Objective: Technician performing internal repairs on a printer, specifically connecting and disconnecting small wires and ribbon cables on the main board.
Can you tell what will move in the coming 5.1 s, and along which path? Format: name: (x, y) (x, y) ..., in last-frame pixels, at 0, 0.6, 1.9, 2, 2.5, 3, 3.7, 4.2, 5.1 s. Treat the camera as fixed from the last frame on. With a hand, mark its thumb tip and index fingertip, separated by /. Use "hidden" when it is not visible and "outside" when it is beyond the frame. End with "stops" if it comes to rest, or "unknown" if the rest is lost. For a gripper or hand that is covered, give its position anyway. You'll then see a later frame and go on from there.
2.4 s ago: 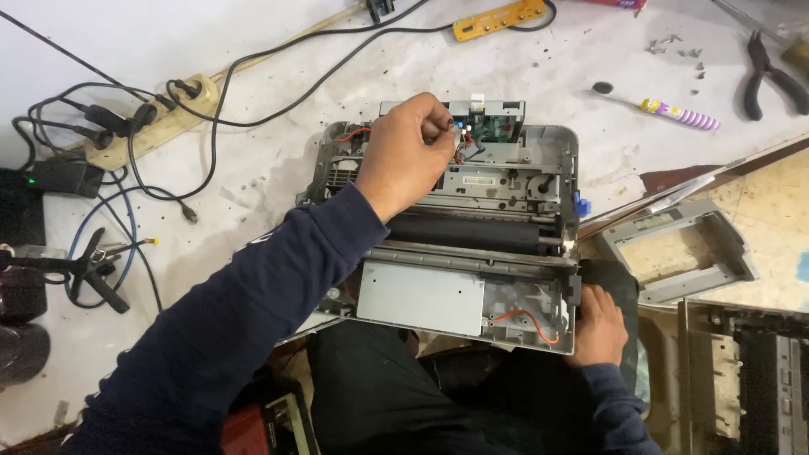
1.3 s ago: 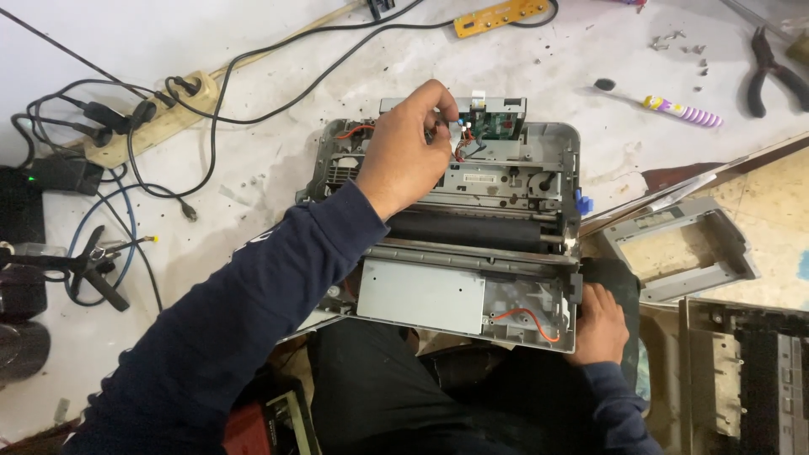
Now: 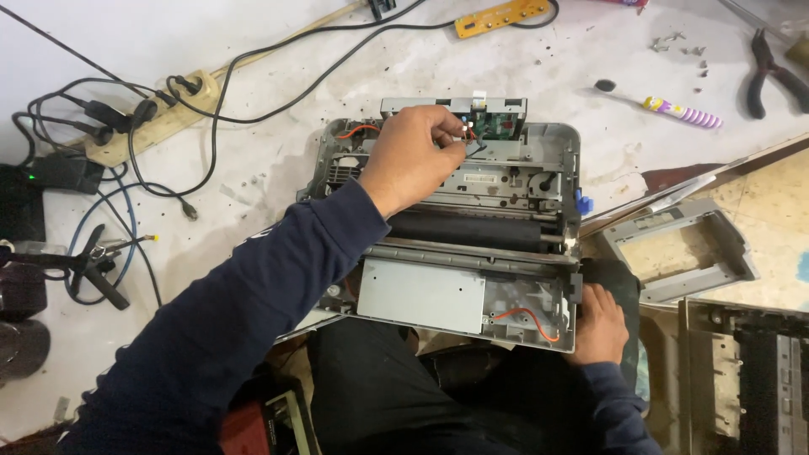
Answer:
left hand: (461, 145)/(462, 133) (456, 142)/(462, 136) (457, 145)/(457, 147) (451, 139)/(458, 138) (459, 146)/(461, 135) (473, 141)/(459, 135) (461, 135)/(469, 128) (478, 136)/(478, 144) (477, 142)/(473, 144)

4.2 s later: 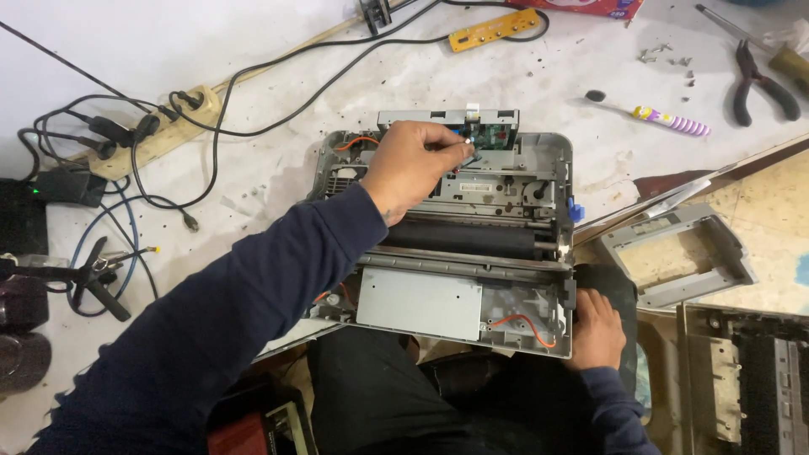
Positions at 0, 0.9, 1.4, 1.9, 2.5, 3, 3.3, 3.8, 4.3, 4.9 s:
right hand: (576, 325)/(573, 312) (565, 321)/(566, 301) (562, 317)/(566, 304) (658, 236)/(665, 224) (620, 149)/(600, 130) (589, 61)/(584, 60) (569, 78)/(562, 79) (556, 90)/(556, 84) stops

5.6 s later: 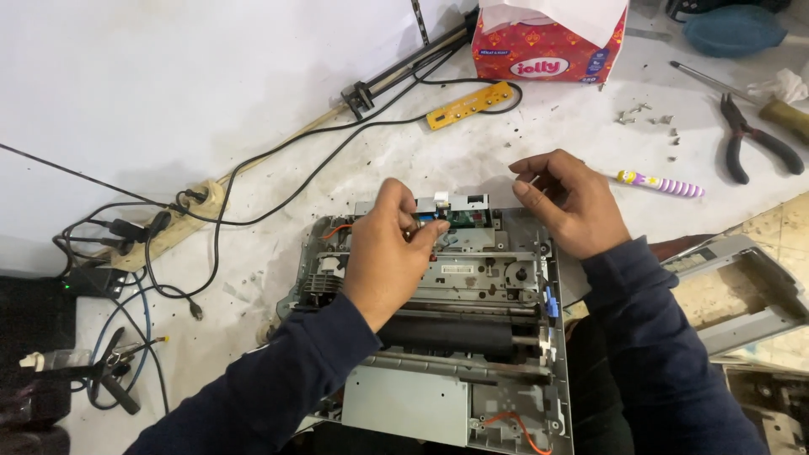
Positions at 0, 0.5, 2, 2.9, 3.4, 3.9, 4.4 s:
thin red and black wires with white connectors: (440, 233) (434, 235) (425, 243) (418, 241) (429, 231) (435, 228) (433, 222)
left hand: (434, 224)/(412, 211) (422, 222)/(422, 191) (404, 233)/(409, 224) (415, 228)/(422, 246) (426, 233)/(431, 240) (438, 227)/(434, 248) (434, 225)/(432, 250)

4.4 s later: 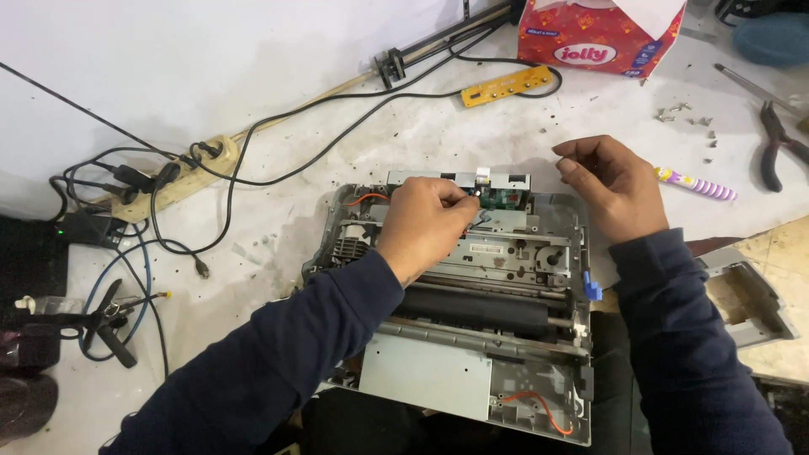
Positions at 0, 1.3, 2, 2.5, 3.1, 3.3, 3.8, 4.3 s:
thin red and black wires with white connectors: (475, 197) (477, 197) (475, 200) (476, 199) (471, 203) (466, 212) (466, 212) (461, 217)
left hand: (475, 201)/(471, 225) (477, 193)/(472, 225) (477, 193)/(463, 227) (479, 193)/(463, 229) (480, 213)/(465, 215) (458, 202)/(464, 210) (435, 201)/(444, 190) (449, 214)/(451, 212)
right hand: (565, 163)/(559, 153) (560, 167)/(555, 156) (552, 194)/(529, 182) (552, 195)/(532, 185) (546, 194)/(531, 179) stops

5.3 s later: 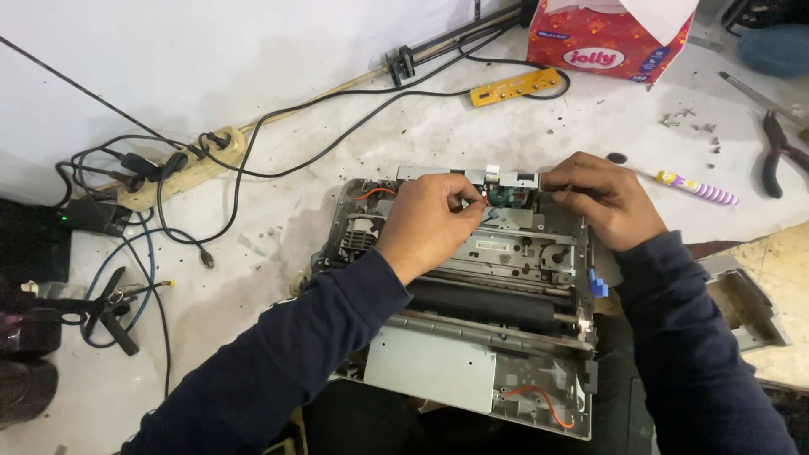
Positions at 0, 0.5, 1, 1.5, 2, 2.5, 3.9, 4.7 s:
left hand: (483, 203)/(479, 217) (481, 201)/(478, 221) (483, 205)/(487, 211) (479, 204)/(484, 206) (478, 204)/(482, 210) (481, 204)/(484, 207) (485, 197)/(477, 207) (488, 193)/(460, 187)

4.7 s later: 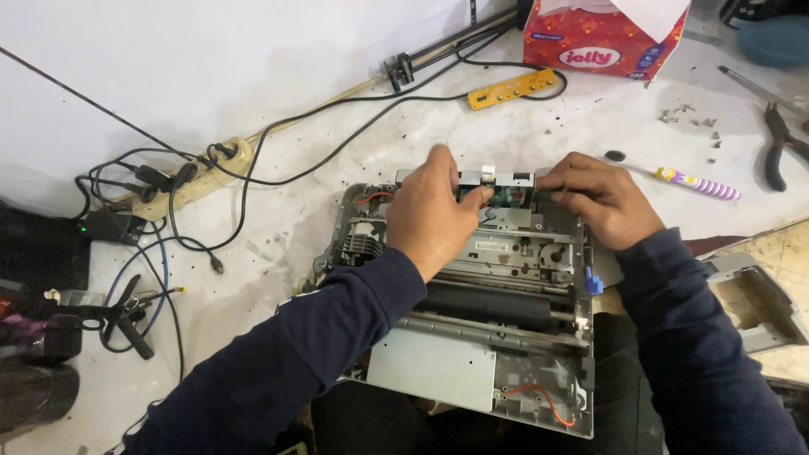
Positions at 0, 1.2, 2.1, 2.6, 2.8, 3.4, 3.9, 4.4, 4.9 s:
left hand: (483, 193)/(455, 188) (447, 195)/(451, 199) (476, 200)/(483, 203) stops

